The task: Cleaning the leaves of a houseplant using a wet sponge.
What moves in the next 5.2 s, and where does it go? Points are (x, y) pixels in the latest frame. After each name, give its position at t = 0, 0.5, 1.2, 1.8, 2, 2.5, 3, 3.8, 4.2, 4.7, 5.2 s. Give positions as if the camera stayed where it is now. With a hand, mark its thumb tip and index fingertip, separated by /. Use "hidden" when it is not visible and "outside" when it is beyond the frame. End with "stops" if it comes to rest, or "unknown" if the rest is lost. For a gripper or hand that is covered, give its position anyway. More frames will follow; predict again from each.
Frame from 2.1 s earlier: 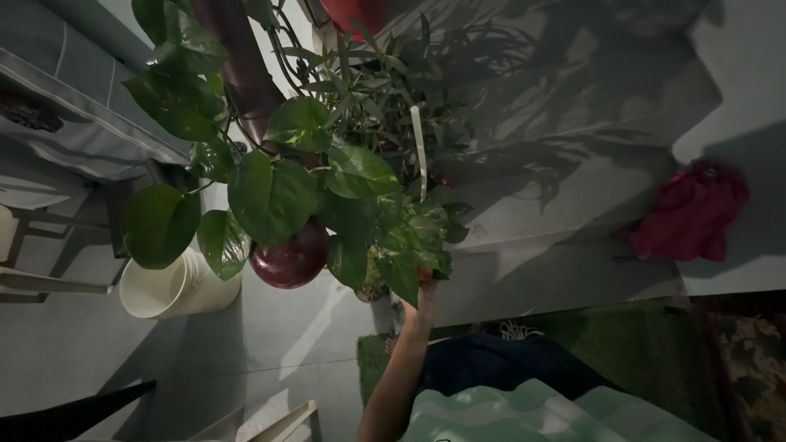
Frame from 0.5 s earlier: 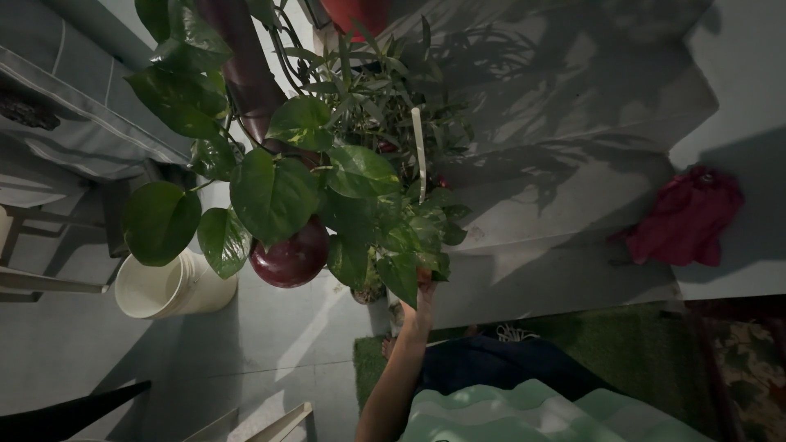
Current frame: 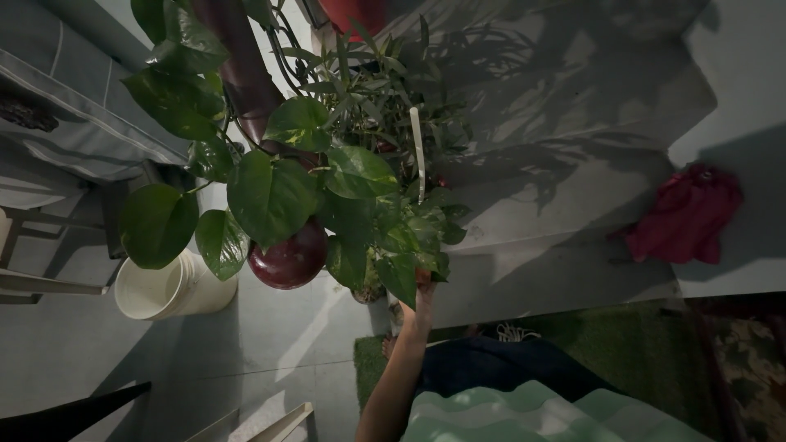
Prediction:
orange sponge: (422, 277) (425, 280) (439, 298) (425, 273) (430, 277) (427, 271) (437, 265) (416, 245) (415, 263) (420, 254) (429, 248)
left hand: (408, 266)/(417, 275) (411, 272)/(415, 263) (421, 281)/(429, 270) (411, 275)/(421, 254) (422, 270)/(428, 258) (415, 268)/(428, 260) (420, 265)/(436, 266) (411, 258)/(420, 253) (401, 266)/(413, 255) (406, 258)/(420, 249) (389, 252)/(398, 244)

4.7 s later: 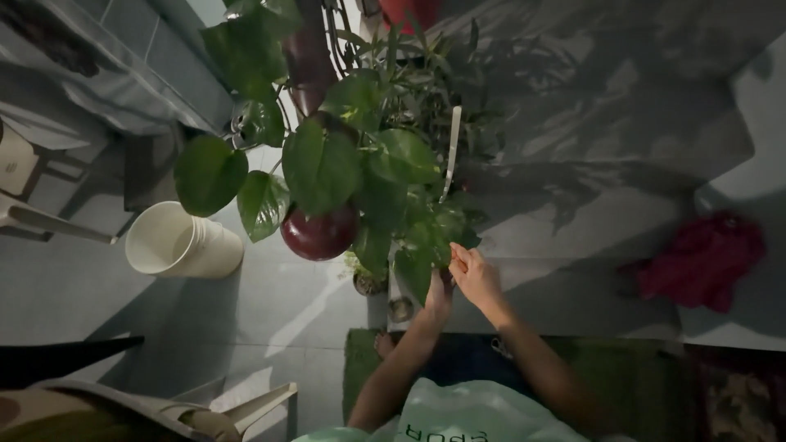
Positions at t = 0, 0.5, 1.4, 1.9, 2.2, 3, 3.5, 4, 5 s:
orange sponge: (454, 258) (463, 254) (486, 211) (436, 181) (429, 183) hidden hidden hidden hidden
left hand: (434, 258)/(449, 252) (422, 249)/(432, 243) (445, 285)/(459, 274) (429, 227)/(423, 212) (429, 224)/(422, 200) (392, 199)/(405, 196) (409, 212)/(405, 213) (408, 188)/(415, 180) (404, 180)/(417, 175)
right hand: (453, 263)/(452, 244) (465, 257)/(464, 244) (489, 210)/(496, 196) (443, 165)/(441, 145) (433, 164)/(432, 148) (418, 157)/(417, 137) (416, 178)/(425, 161) (422, 193)/(425, 174) (424, 202)/(422, 200)

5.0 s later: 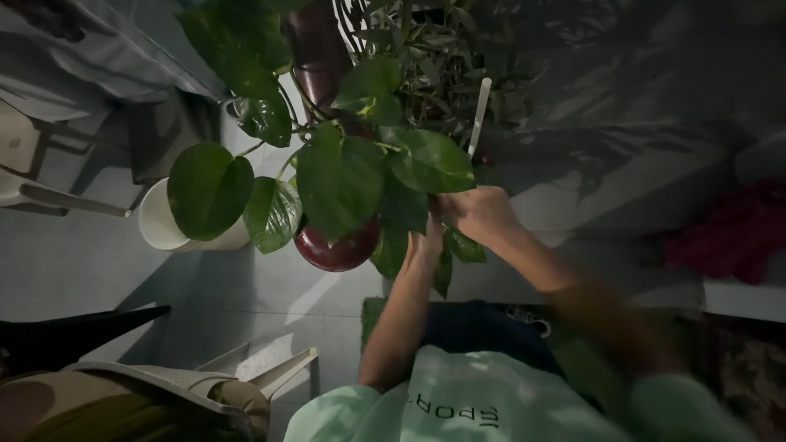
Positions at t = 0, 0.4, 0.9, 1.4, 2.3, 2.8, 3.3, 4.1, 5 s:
orange sponge: hidden hidden hidden hidden hidden hidden hidden (528, 166) (448, 234)
left hand: (419, 181)/(431, 172) (427, 186)/(429, 174) (418, 188)/(424, 176) (417, 189)/(420, 175) (430, 196)/(438, 180) (428, 201)/(440, 187) (430, 204)/(447, 191) (466, 247)/(468, 211) (425, 243)/(435, 233)
right hand: (445, 203)/(442, 201) (451, 185)/(448, 162) (436, 202)/(430, 184) (445, 167)/(442, 153) (453, 188)/(454, 164) (445, 190)/(453, 169) (445, 202)/(449, 184) (544, 166)/(556, 131) (440, 233)/(436, 214)

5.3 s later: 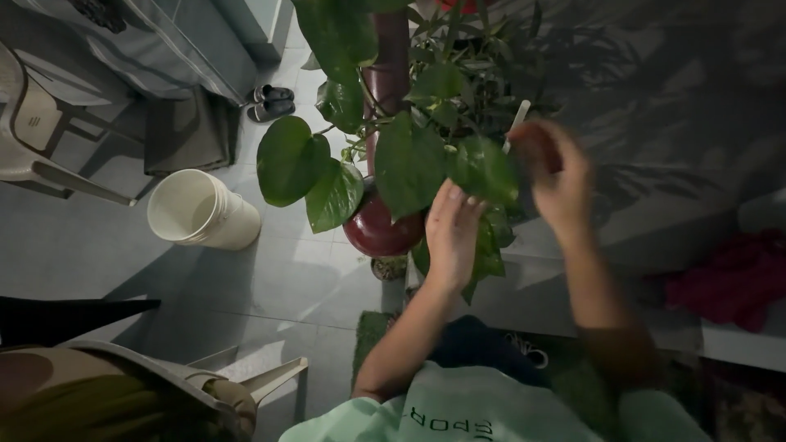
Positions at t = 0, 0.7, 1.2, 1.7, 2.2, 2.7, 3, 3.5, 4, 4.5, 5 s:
orange sponge: (533, 146) (548, 148) (559, 124) (510, 172) (545, 198) (548, 216) (556, 207) (563, 221) (506, 226) (519, 253) (515, 266)
left hand: (454, 189)/(468, 173) (459, 223)/(477, 222) (491, 218)/(503, 214) (544, 233)/(540, 226) (499, 232)/(498, 232) (504, 208)/(494, 191) (501, 213)/(499, 209) (456, 218)/(471, 214) (497, 234)/(499, 227) (499, 259)/(510, 255) (491, 266)/(505, 257)
right hand: (522, 145)/(523, 125) (561, 134)/(547, 135) (565, 96)/(559, 115) (503, 168)/(499, 163) (539, 187)/(540, 195) (561, 200)/(547, 204) (569, 190)/(556, 191) (577, 208)/(565, 204) (513, 236)/(515, 219) (505, 257)/(518, 242) (514, 272)/(523, 252)

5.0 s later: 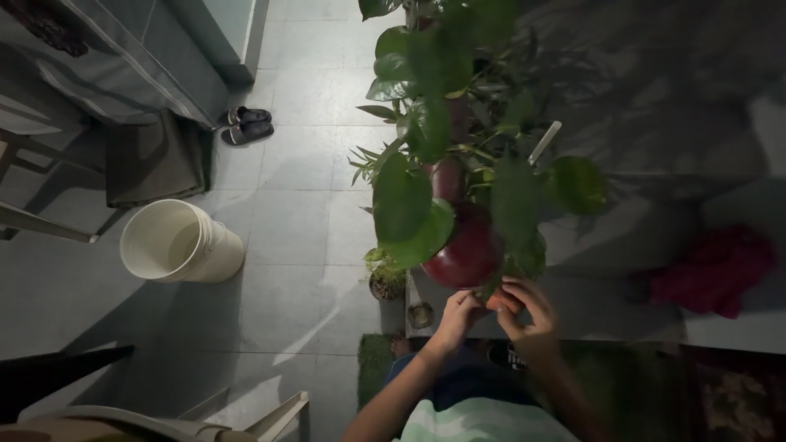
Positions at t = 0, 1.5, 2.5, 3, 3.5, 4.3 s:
orange sponge: (502, 300) (479, 262) (483, 269) (481, 258) (478, 265) (482, 273)
left hand: (478, 299)/(490, 289) (464, 263)/(473, 261) (460, 251)/(466, 246) (456, 258)/(471, 252) (456, 263)/(470, 257) (463, 262)/(470, 255)
right hand: (502, 306)/(509, 286) (473, 275)/(474, 251) (483, 280)/(476, 259) (478, 268)/(479, 238) (475, 276)/(477, 240) (473, 281)/(479, 246)

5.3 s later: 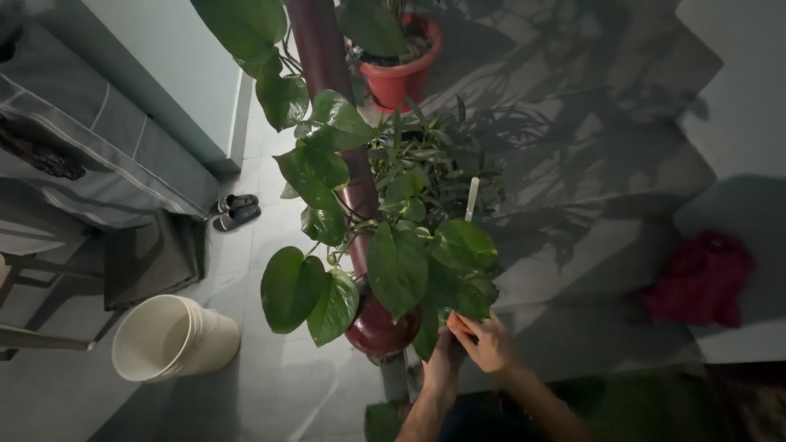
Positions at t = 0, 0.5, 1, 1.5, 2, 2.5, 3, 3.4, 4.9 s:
orange sponge: (458, 324) (461, 328) (469, 326) (478, 322) (472, 316) (469, 321) (471, 330) (468, 334) (466, 339)
left hand: (446, 331)/(454, 323) (444, 317)/(462, 311) (455, 318)/(462, 313) (457, 328)/(462, 326) (463, 311)/(467, 304) (450, 325)/(464, 317) (450, 328)/(461, 321) (449, 329)/(461, 320) (451, 328)/(462, 327)
right hand: (457, 330)/(455, 309) (466, 341)/(456, 306) (480, 345)/(475, 311) (515, 330)/(517, 320) (469, 337)/(478, 297) (468, 339)/(470, 305) (465, 342)/(465, 315) (468, 350)/(470, 316) (468, 347)/(473, 324)

